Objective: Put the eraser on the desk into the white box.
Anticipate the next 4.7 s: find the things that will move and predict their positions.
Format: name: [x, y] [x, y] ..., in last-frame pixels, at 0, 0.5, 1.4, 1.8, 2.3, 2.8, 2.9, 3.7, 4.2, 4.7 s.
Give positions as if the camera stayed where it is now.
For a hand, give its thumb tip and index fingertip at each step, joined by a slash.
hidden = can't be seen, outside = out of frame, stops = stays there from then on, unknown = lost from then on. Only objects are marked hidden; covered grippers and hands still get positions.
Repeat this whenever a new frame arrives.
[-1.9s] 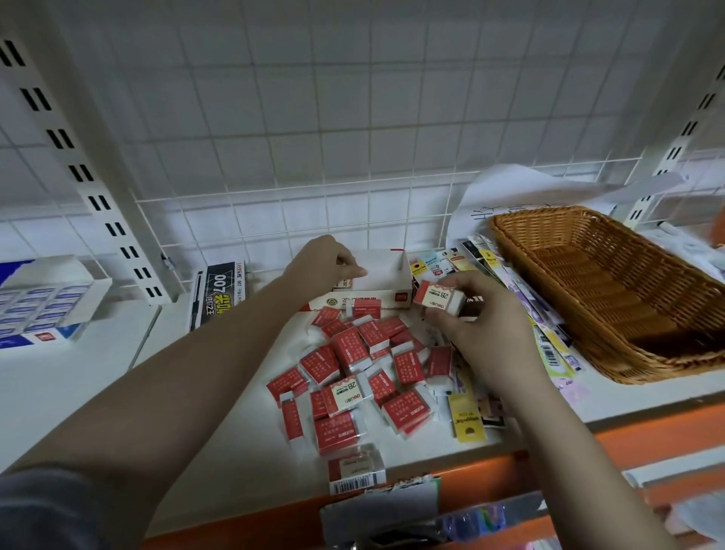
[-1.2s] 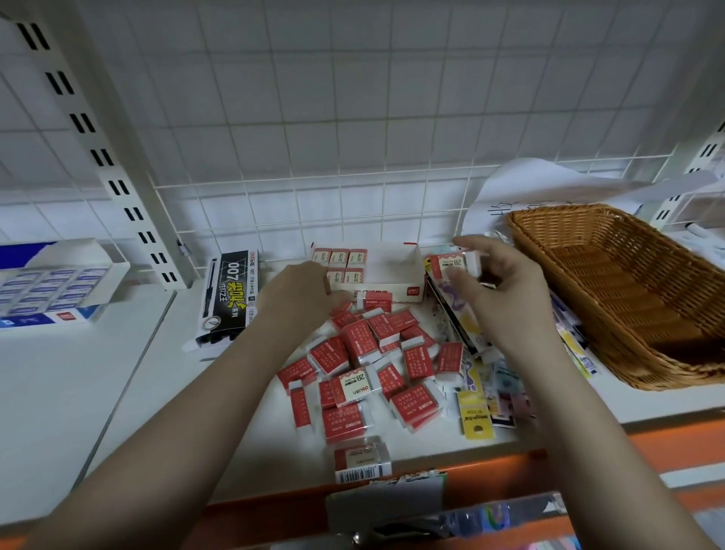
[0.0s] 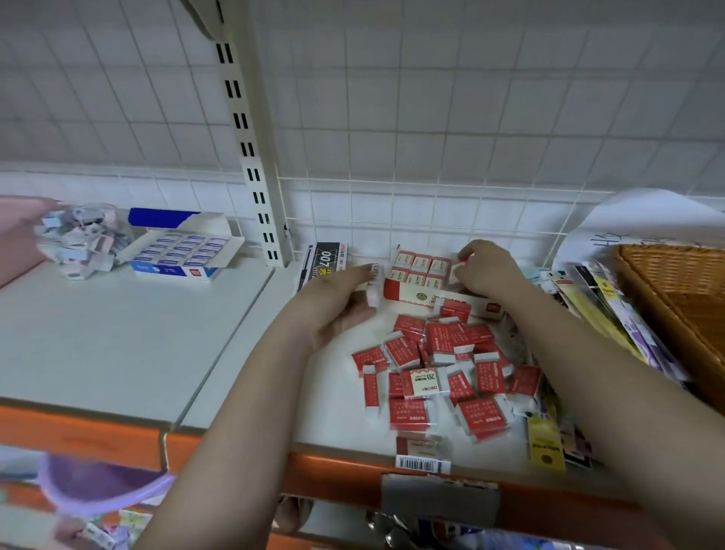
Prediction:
red and white eraser: [373, 288] [348, 303] [446, 261] [460, 271] stops
red and white eraser: [489, 375] [489, 375] [486, 365] [488, 366] [552, 339] [524, 296] [517, 302] [455, 261] [454, 286] [454, 284]
red and white eraser: [409, 327] [409, 327] [409, 327] [409, 327] [409, 327] [409, 327] [416, 325] [369, 321] [352, 316] [367, 325]
left hand: [374, 273]/[381, 283] [346, 311]/[348, 281] [455, 283]/[452, 255] [480, 289]/[469, 269] [448, 280]/[450, 266] [439, 283]/[434, 285] [430, 306]/[431, 299] [368, 310]/[375, 314] [359, 311]/[366, 318] [363, 315]/[368, 300]
right hand: [463, 266]/[460, 254] [452, 272]/[457, 277] [476, 366]/[490, 348] [476, 367]/[489, 350] [537, 333]/[544, 317] [509, 308]/[520, 307] [503, 306]/[511, 289] [454, 250]/[453, 256] [455, 286]/[458, 283] [447, 286]/[461, 286]

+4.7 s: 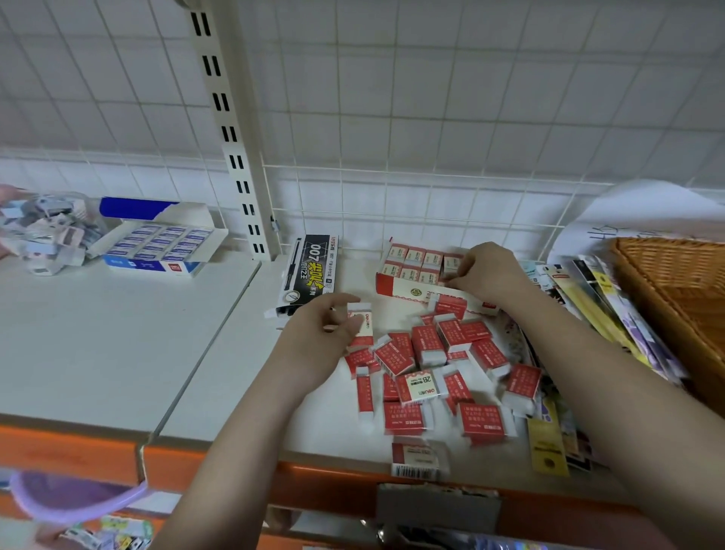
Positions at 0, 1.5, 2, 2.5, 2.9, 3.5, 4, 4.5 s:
red and white eraser: [360, 324] [458, 263] [456, 267] [453, 279] stops
red and white eraser: [489, 356] [489, 356] [472, 394] [561, 337] [522, 316] [481, 280] [475, 268] [466, 270]
red and white eraser: [393, 356] [393, 356] [393, 356] [393, 356] [393, 356] [383, 354] [377, 352] [359, 325]
left hand: [357, 314]/[361, 297] [468, 281]/[454, 271] [456, 284]/[453, 286] [432, 273]/[462, 284] [435, 300]/[447, 277] [397, 367]/[423, 341] [402, 381]/[387, 349] [361, 330]/[373, 308]
right hand: [443, 280]/[457, 281] [516, 359]/[505, 339] [463, 400]/[449, 386] [546, 326]/[535, 307] [517, 319]/[515, 307] [470, 284]/[483, 269] [477, 261]/[477, 251] [474, 271]/[473, 279]

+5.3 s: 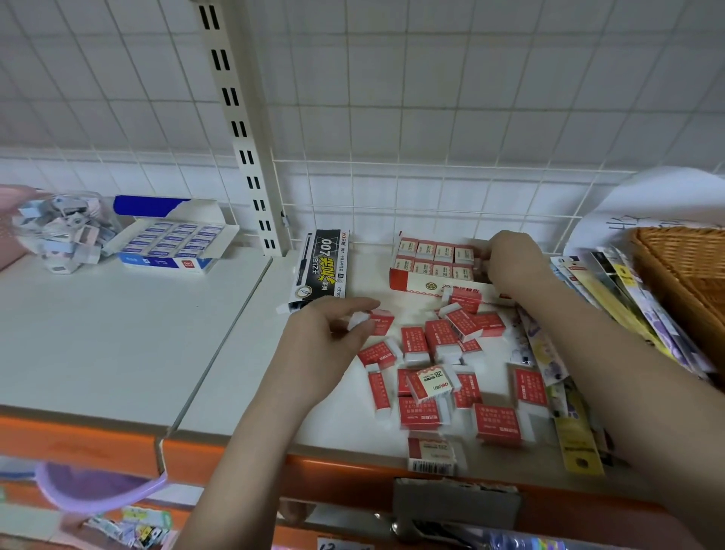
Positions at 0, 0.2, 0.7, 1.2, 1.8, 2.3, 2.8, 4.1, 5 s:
red and white eraser: [373, 322] [376, 313] [444, 253] [486, 263] [483, 257] stops
red and white eraser: [462, 323] [462, 323] [498, 321] [593, 397] [566, 366] [497, 262] [486, 268] [484, 277] hidden
red and white eraser: [378, 355] [378, 355] [378, 355] [378, 355] [378, 355] [385, 359] [380, 355] [400, 304] [488, 259]
red and white eraser: [530, 389] [530, 389] [530, 389] [530, 389] [530, 389] [530, 389] [530, 389] [528, 388] [585, 361]
left hand: [371, 319]/[385, 302] [378, 310]/[383, 291] [442, 257]/[446, 253] [487, 268]/[490, 260] [488, 262]/[488, 267] [397, 325]/[397, 314] [368, 351]/[392, 342] [394, 293]/[406, 275] [492, 268]/[491, 249]
right hand: [496, 260]/[491, 263] [469, 266]/[473, 270] [484, 337]/[479, 291] [569, 402]/[583, 376] [548, 396]/[565, 365] [494, 275]/[501, 260] [479, 279]/[483, 271] [530, 408]/[485, 360] [556, 363]/[580, 374]

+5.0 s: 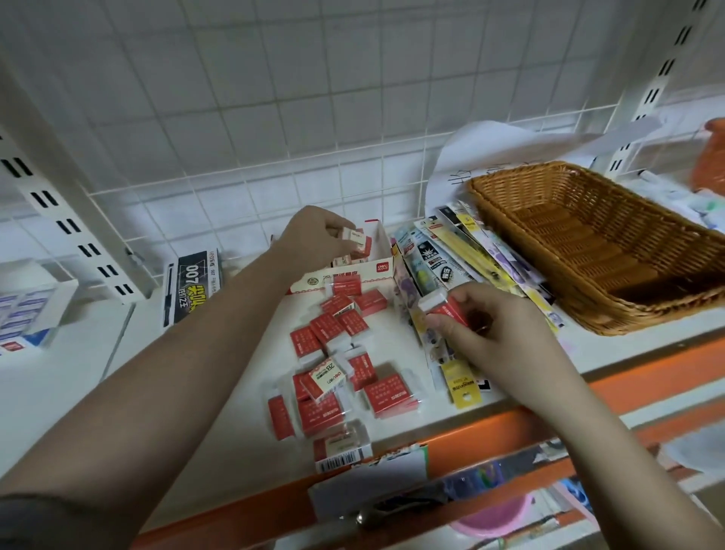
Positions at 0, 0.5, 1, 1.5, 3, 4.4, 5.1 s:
red and white eraser: [356, 240] [364, 244] [360, 251] [357, 258] stops
red and white eraser: [443, 308] [445, 299] [464, 251] [374, 237] [371, 241] [374, 239] hidden
red and white eraser: [306, 344] [306, 344] [306, 344] hidden [291, 361] [269, 351] [321, 249]
red and white eraser: [372, 302] [372, 302] [372, 302] [372, 302] [372, 302] [372, 302] [396, 289]
left hand: [362, 248]/[357, 229] [376, 248]/[347, 257] [382, 246]/[363, 267] [338, 314]/[344, 302] [291, 374]/[318, 364] [282, 339]/[287, 327] [320, 244]/[311, 238]
right hand: [422, 319]/[440, 322] [427, 306]/[437, 311] [448, 255]/[443, 242] [372, 237]/[368, 216] [366, 255]/[371, 256] [376, 237]/[373, 240] [390, 305]/[365, 271]

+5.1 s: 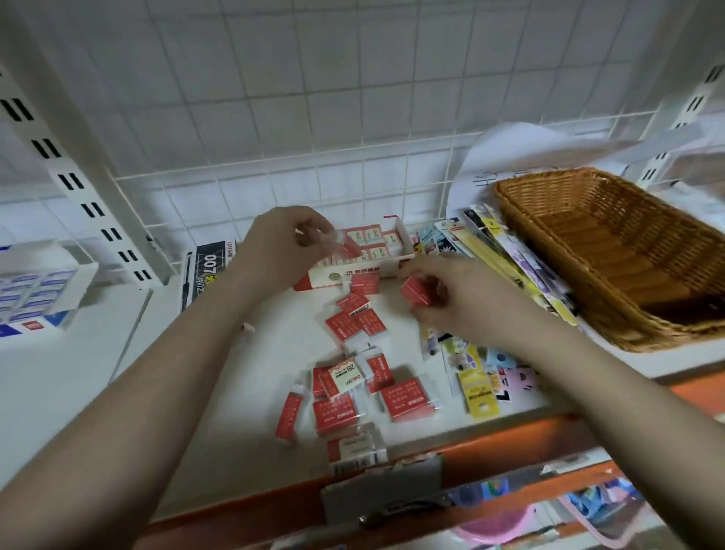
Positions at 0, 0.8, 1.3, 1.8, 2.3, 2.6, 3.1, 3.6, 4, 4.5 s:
red and white eraser: [342, 246] [413, 239] hidden hidden hidden hidden hidden hidden hidden hidden
red and white eraser: [418, 291] [483, 282] [473, 251] [413, 219] [396, 235] [398, 231] [389, 236] [389, 236] [392, 236] [390, 230]
red and white eraser: [344, 329] [344, 329] [344, 329] [350, 328] [297, 335] [291, 340] [278, 343] [280, 347] [274, 349] [278, 323]
left hand: [342, 241]/[333, 234] [397, 250]/[406, 260] [370, 254]/[397, 260] [365, 337]/[379, 316] [322, 338]/[318, 319] [299, 337]/[313, 309] [288, 339]/[296, 308] [281, 346]/[301, 312] [278, 348]/[293, 314] [305, 322]/[304, 309]
right hand: [411, 308]/[386, 272] [457, 299]/[470, 269] [465, 254]/[460, 224] [416, 226]/[403, 208] [389, 241]/[397, 232] [390, 241]/[392, 233] [386, 254]/[384, 226] [381, 254]/[384, 236] [388, 257]/[389, 226] [387, 228]/[385, 212]

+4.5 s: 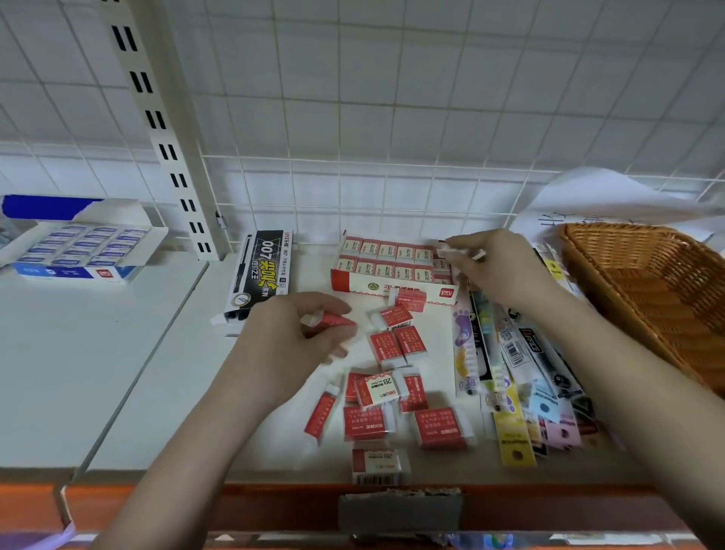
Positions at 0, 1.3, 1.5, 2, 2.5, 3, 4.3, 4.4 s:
red and white eraser: [330, 322] [392, 247] [441, 246] [447, 267] [450, 270] [447, 278] stops
red and white eraser: [438, 426] [437, 425] [447, 401] [543, 319] [564, 321] [481, 274] [352, 243] [352, 244]
red and white eraser: [394, 316] [394, 316] [394, 316] [394, 316] [394, 316] [396, 316] [296, 331] [298, 330]
left hand: [352, 326]/[353, 313] [413, 262]/[401, 250] [458, 254]/[451, 245] [466, 276]/[470, 264] [446, 278]/[454, 272] [410, 330]/[413, 307] [317, 355]/[306, 322] [319, 346]/[306, 323]
right hand: [445, 250]/[445, 233] [433, 452]/[419, 410] [431, 424]/[413, 386] [527, 332]/[526, 293] [533, 332]/[551, 301] [480, 274]/[470, 255] [355, 249]/[355, 237] [356, 248]/[351, 232]

